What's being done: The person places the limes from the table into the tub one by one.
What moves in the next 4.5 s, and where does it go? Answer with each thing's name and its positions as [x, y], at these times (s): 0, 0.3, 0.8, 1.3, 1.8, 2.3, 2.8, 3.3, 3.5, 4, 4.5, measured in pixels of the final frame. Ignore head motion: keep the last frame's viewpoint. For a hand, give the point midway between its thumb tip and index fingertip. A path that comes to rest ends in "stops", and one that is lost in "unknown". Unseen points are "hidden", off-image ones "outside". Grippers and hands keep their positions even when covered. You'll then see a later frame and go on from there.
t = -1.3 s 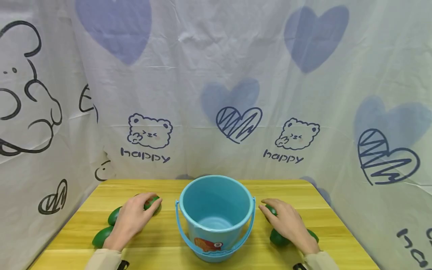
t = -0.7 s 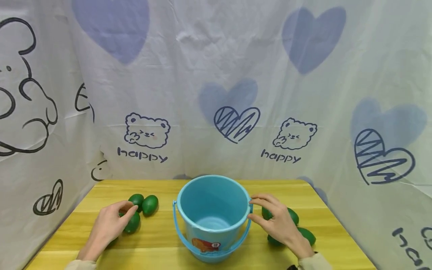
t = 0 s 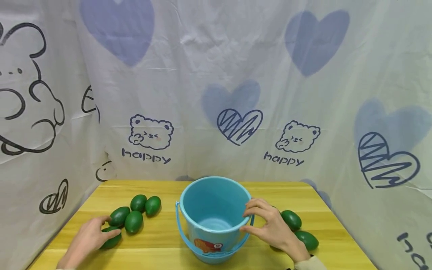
green lime: [109, 238] [111, 238] [109, 233] [118, 211] [131, 201] [147, 197] [153, 197] [156, 197] [159, 194] [178, 188] [194, 194]
left hand: [121, 221] [122, 227] [122, 224] [131, 200] [144, 187] [157, 187] [163, 188] [165, 188] [168, 186] [184, 185] [199, 190]

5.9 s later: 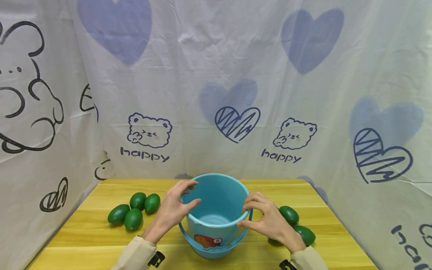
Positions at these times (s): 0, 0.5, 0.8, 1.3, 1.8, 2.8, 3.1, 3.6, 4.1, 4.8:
left hand: [199, 189] [197, 188] [191, 187] [184, 187] [179, 188] [162, 191] [156, 191] [136, 192] [127, 199] [125, 201]

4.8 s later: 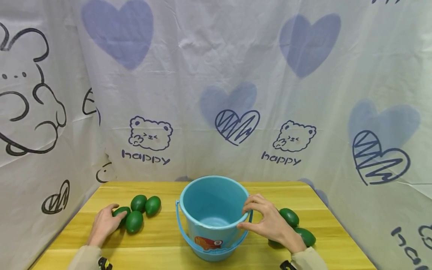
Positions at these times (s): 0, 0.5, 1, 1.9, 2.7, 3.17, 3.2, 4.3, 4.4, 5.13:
green lime: [121, 216] [120, 216] [119, 214] [123, 198] [136, 193] [156, 190] [157, 190] [195, 198] [197, 199] [203, 205]
left hand: [126, 203] [126, 204] [124, 203] [133, 191] [147, 185] [165, 184] [166, 184] [200, 194] [203, 195] [210, 200]

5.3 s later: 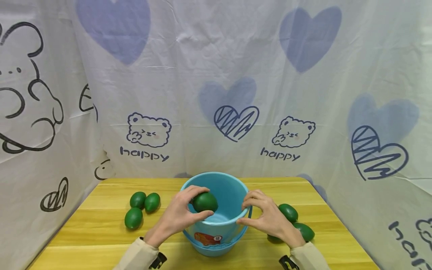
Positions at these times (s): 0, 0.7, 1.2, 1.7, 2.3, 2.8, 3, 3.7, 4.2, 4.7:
green lime: [205, 202] [208, 210] [210, 216] stops
left hand: [211, 198] [212, 202] [209, 201] [192, 191] [179, 188] [169, 187] [166, 188] [153, 193] [145, 200] [143, 202]

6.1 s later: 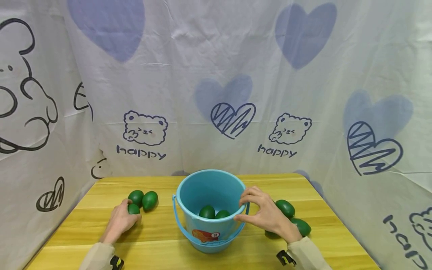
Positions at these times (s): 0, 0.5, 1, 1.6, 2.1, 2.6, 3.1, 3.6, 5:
green lime: [133, 212] [135, 203] [138, 198] [144, 192] [152, 187] [167, 184] [180, 185] [189, 190] [215, 211]
left hand: [138, 204] [143, 196] [147, 191] [151, 185] [160, 180] [173, 178] [185, 181] [194, 184] [196, 188]

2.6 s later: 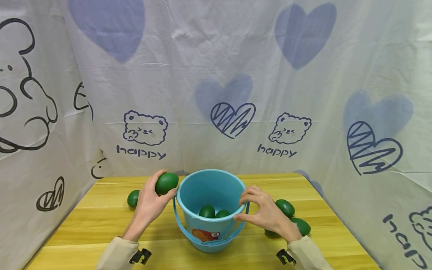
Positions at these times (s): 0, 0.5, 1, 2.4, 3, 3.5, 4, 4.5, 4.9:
green lime: [167, 184] [180, 185] [189, 189] [215, 211] stops
left hand: [172, 178] [185, 180] [194, 184] [196, 188] [191, 185] [184, 184] [173, 180] [162, 181] [153, 182]

